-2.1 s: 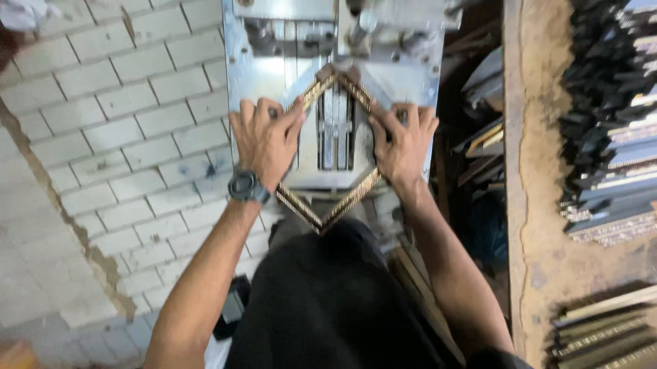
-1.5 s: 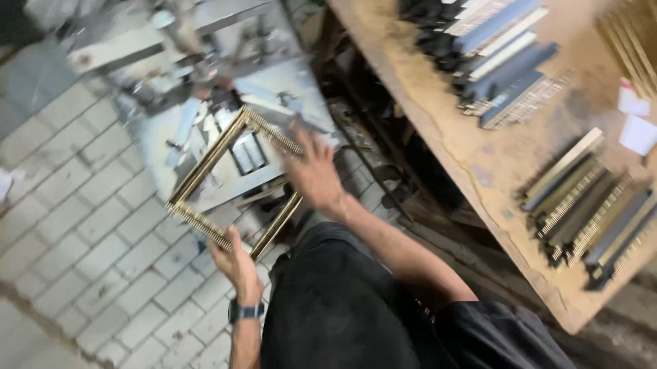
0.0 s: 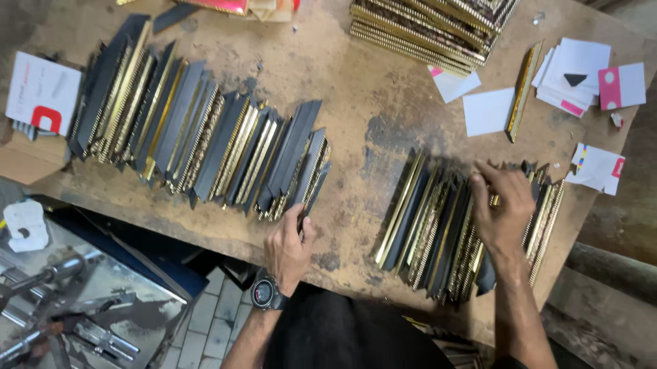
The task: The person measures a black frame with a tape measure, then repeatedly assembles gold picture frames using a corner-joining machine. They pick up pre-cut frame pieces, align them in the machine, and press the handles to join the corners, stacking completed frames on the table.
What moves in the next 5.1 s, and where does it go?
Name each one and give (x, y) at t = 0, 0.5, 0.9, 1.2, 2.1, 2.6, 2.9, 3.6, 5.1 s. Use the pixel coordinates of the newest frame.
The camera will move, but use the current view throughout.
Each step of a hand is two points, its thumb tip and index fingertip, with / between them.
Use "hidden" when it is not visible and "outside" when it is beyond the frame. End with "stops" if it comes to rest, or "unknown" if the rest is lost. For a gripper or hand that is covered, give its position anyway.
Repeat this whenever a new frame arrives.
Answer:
gold picture frame with black back: (452, 12) (452, 12) (452, 12) (452, 12) outside (521, 10) (395, 182) (337, 195) (324, 192)
red tape measure: (296, 4) (296, 4) hidden hidden (412, 189) (473, 185) (375, 213) (442, 171) (436, 152)
short gold moulding strip: (316, 190) (334, 202) (340, 206) (341, 209) (372, 178) stops
left hand: (309, 225)/(303, 211) (321, 238)/(320, 219) (324, 237)/(324, 219) (325, 240)/(324, 222) outside (359, 67)/(338, 56) (355, 204)/(342, 199) (242, 210)/(276, 222) (227, 215)/(271, 229)
right hand: (473, 173)/(476, 165) (329, 61)/(300, 15) (273, 51)/(289, 6) (266, 65)/outside (407, 187)/(389, 169) (445, 188)/(456, 152) (365, 230)/(374, 190) (418, 173)/(422, 162) (413, 165)/(416, 149)

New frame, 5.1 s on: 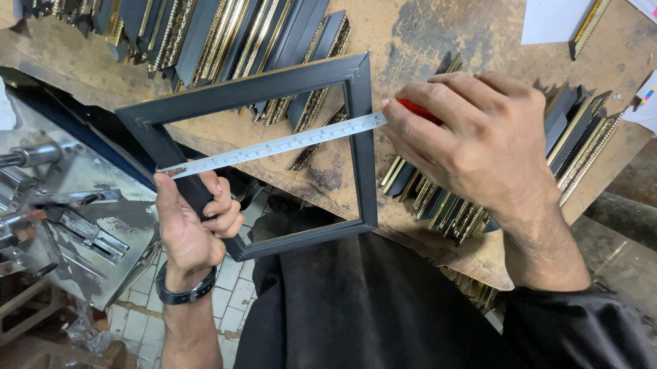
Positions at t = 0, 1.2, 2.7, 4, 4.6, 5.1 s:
gold picture frame with black back: (262, 159) (247, 99) (192, 112) outside outside outside
red tape measure: (419, 115) (377, 183) (356, 176) (434, 118) outside outside
left hand: (148, 178)/(212, 194) (166, 206)/(221, 193) (117, 213)/(180, 197) outside/(15, 208) outside outside
right hand: (389, 129)/(392, 108) (352, 169)/(360, 154) (330, 163)/(337, 148) (399, 132)/(423, 69) (486, 12)/outside outside

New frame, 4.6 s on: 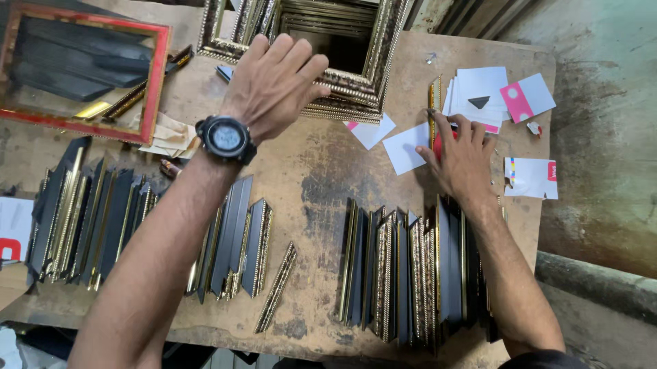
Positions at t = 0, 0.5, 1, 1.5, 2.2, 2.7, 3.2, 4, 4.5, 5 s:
gold picture frame with black back: (303, 31) outside outside (253, 91) (285, 113) (292, 109) (283, 82) (334, 26) (331, 28) (368, 61)
stack of gold picture frames: (313, 51) (313, 51) (301, 23) (257, 98) (289, 163) (296, 158) (291, 138) (333, 50) (331, 52) (368, 81)
left hand: (327, 95)/(309, 70) outside outside/(247, 0) (179, 111)/(192, 104) (248, 230)/(256, 199) (243, 213)/(248, 198) (221, 202)/(222, 144) outside/(260, 19) outside/(260, 24) unknown
right hand: (419, 149)/(440, 114) (442, 62)/(426, 59) (356, 25)/(357, 29) (332, 157)/(385, 61) (366, 212)/(364, 147) (375, 200)/(379, 138) (372, 185)/(377, 125) (426, 21)/(407, 37) (420, 23)/(404, 35) (616, 97)/(591, 100)

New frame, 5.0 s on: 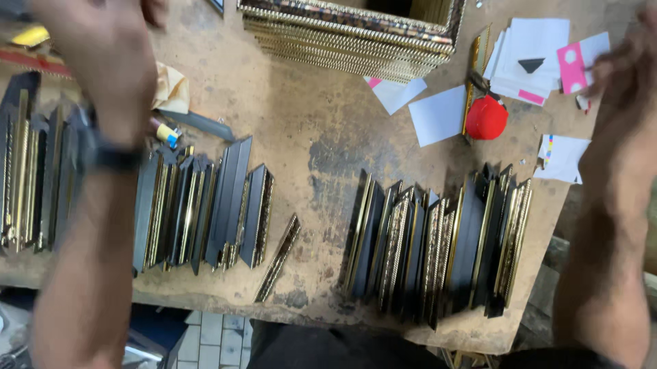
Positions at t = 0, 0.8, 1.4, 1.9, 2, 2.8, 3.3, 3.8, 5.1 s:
short gold moulding strip: (278, 258) (242, 353) outside outside outside outside outside outside outside
long gold moulding strip: hidden (533, 233) outside (117, 349) (121, 349) (113, 365) (123, 352) outside outside
right hand: (630, 49)/(599, 53) (535, 267)/(533, 255) outside (125, 366)/outside (128, 365)/outside outside (126, 367)/outside outside (320, 360)/(296, 361)

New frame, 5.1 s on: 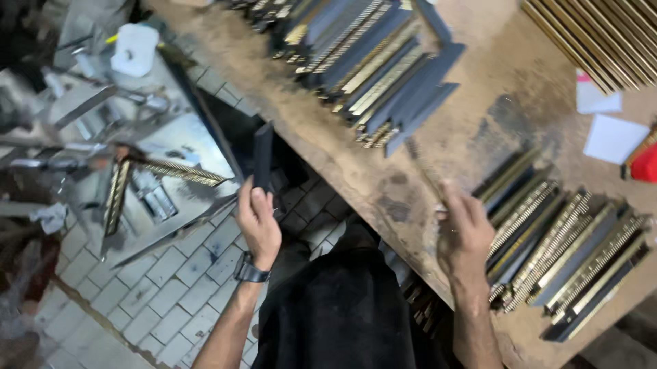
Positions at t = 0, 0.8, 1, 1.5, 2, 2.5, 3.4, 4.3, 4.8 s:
gold moulding strip with black back: (263, 164) (118, 213) (116, 184) (130, 191) (126, 198) (128, 188) hidden hidden hidden
gold moulding strip with black back: (426, 172) (170, 196) (162, 166) (165, 166) (155, 175) (163, 163) hidden hidden hidden
gold picture frame: hidden hidden hidden hidden hidden hidden (168, 208) (184, 198) (191, 210)
left hand: (257, 192)/(258, 178) (125, 230)/(116, 223) (132, 205)/(121, 203) (139, 203)/(128, 196) (132, 207)/(122, 200) (136, 201)/(127, 194) (134, 219)/(127, 220) (146, 201)/(150, 198) (146, 213)/(143, 203)
right hand: (446, 206)/(446, 183) (197, 207)/(184, 197) (195, 183)/(183, 174) (186, 172)/(172, 165) (174, 179)/(160, 171) (187, 172)/(171, 165) (192, 174)/(187, 162) (198, 157)/(193, 154) (211, 169)/(202, 164)

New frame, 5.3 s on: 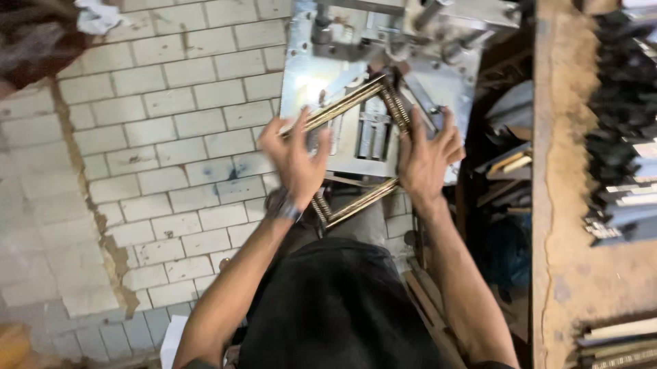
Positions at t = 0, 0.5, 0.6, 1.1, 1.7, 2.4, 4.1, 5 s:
gold picture frame: (354, 152) (362, 200) (379, 201) (381, 151) (383, 153) (380, 150) hidden hidden
short gold moulding strip: hidden hidden hidden hidden hidden hidden (654, 268) (632, 246)
left hand: (332, 138)/(310, 119) (300, 196)/(302, 186) (340, 161)/(337, 142) (354, 133)/(352, 120) (366, 123)/(368, 109) (360, 121)/(364, 107) (619, 278)/(638, 268) (624, 269)/(619, 244)
right hand: (408, 140)/(417, 116) (404, 196)/(421, 183) (407, 220)/(435, 214) (418, 141)/(429, 128) (421, 134)/(425, 120) (416, 128)/(419, 117) outside outside

